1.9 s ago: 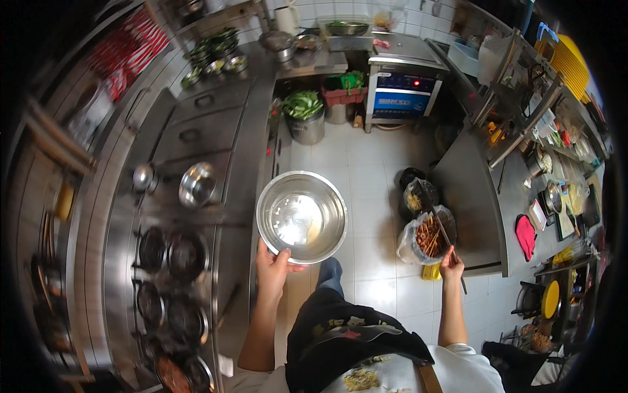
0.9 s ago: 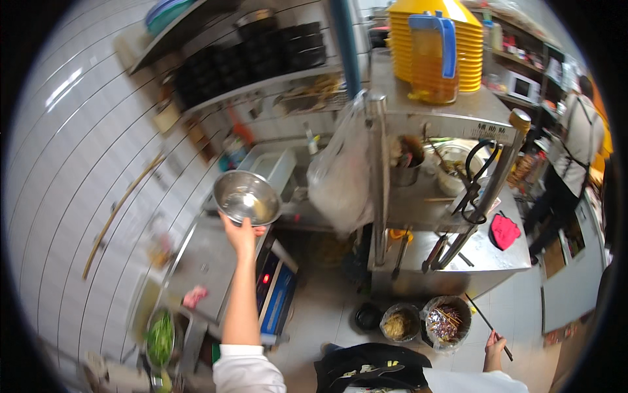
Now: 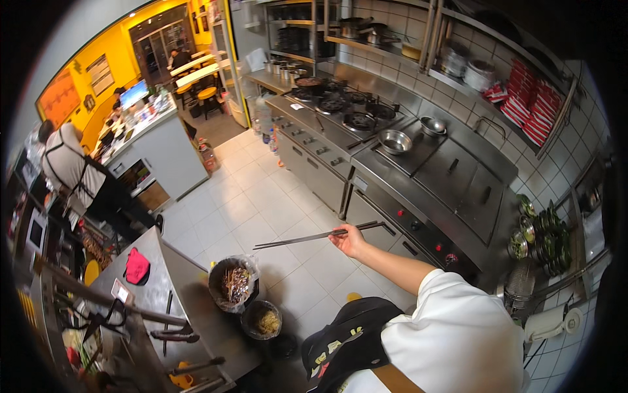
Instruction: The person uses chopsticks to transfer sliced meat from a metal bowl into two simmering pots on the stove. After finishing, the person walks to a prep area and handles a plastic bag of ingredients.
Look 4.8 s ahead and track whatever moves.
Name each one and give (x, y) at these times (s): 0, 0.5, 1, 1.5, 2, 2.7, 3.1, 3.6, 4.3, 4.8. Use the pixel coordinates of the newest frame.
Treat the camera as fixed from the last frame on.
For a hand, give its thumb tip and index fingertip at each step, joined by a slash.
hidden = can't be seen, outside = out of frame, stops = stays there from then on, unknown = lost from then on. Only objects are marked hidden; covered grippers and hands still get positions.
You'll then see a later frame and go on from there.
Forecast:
stainless steel bowl: outside (360, 231) (385, 130) (382, 148) (472, 195) (490, 195) (479, 162) hidden hidden hidden
long dark chopsticks: (319, 236) (391, 193) (468, 199) (503, 236) (498, 229) hidden hidden hidden hidden hidden
left hand: outside (279, 312)/(259, 310) (353, 146)/(346, 139) (352, 154)/(349, 146) (433, 198)/(435, 187) (451, 205)/(443, 213) (385, 184)/(388, 195) (359, 180)/(360, 185) (334, 172)/(338, 179) (289, 156)/(298, 163)
right hand: (341, 226)/(335, 230) (420, 194)/(413, 196) (478, 208)/(474, 205) (512, 244)/(508, 245) (492, 236)/(494, 234) (478, 214)/(478, 209) (370, 153)/(363, 144) outside outside (293, 127)/(288, 131)

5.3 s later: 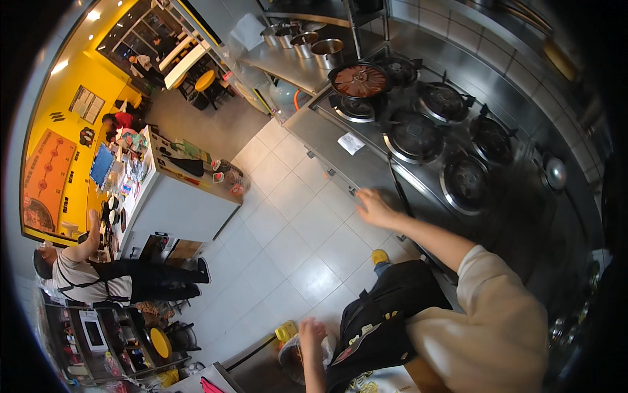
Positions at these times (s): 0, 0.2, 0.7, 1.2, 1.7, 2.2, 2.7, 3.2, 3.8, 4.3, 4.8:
white paper order slip: (350, 143) (350, 143) (248, 188) (164, 251) (137, 248) (121, 228) hidden hidden hidden hidden hidden
left hand: (311, 319)/(313, 319) (293, 324)/(295, 325) (259, 288)/(264, 288) (172, 260)/(176, 253) (145, 271)/(145, 272) (208, 317)/(215, 317) (204, 321)/(207, 317) (219, 392)/(217, 388) (208, 376)/(208, 374) (215, 288)/(218, 289) (294, 266)/(297, 265)
right hand: (356, 207)/(356, 194) (352, 174)/(351, 155) (289, 199)/(270, 187) (192, 243)/(180, 243) (141, 242)/(142, 242) (130, 222)/(132, 222) (180, 275)/(184, 273) (171, 324)/(176, 323) (200, 389)/outside outside outside

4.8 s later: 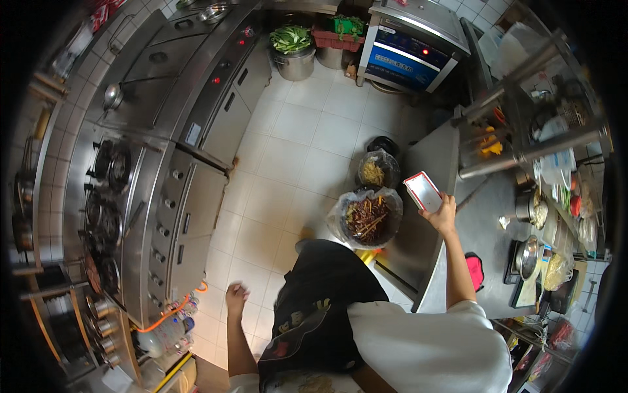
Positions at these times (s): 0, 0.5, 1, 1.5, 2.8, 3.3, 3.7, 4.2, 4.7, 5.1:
white plastic box with red rim: (424, 193) (390, 61) (417, 32) (518, 81) outside outside outside outside outside outside
left hand: (242, 288)/(242, 286) (222, 239)/(223, 241) (253, 76)/(253, 82) (256, 78)/(258, 84) (308, 60)/(308, 65) (314, 56)/(315, 61) (317, 55)/(318, 60) stops
right hand: (423, 213)/(443, 191) (397, 87)/(416, 54) (416, 40)/(441, 37) (516, 79)/(530, 81) outside outside outside outside outside outside

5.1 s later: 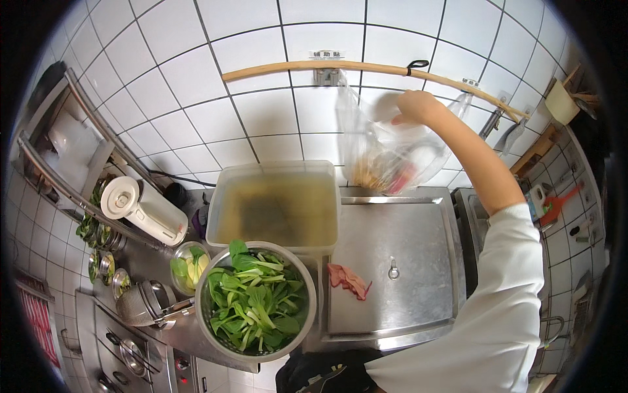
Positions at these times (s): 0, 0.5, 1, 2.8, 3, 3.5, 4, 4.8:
left hand: (265, 367)/(269, 367) outside outside outside outside outside unknown
right hand: (397, 126)/(403, 114) (410, 147)/(425, 135) (369, 239)/(359, 241) outside unknown

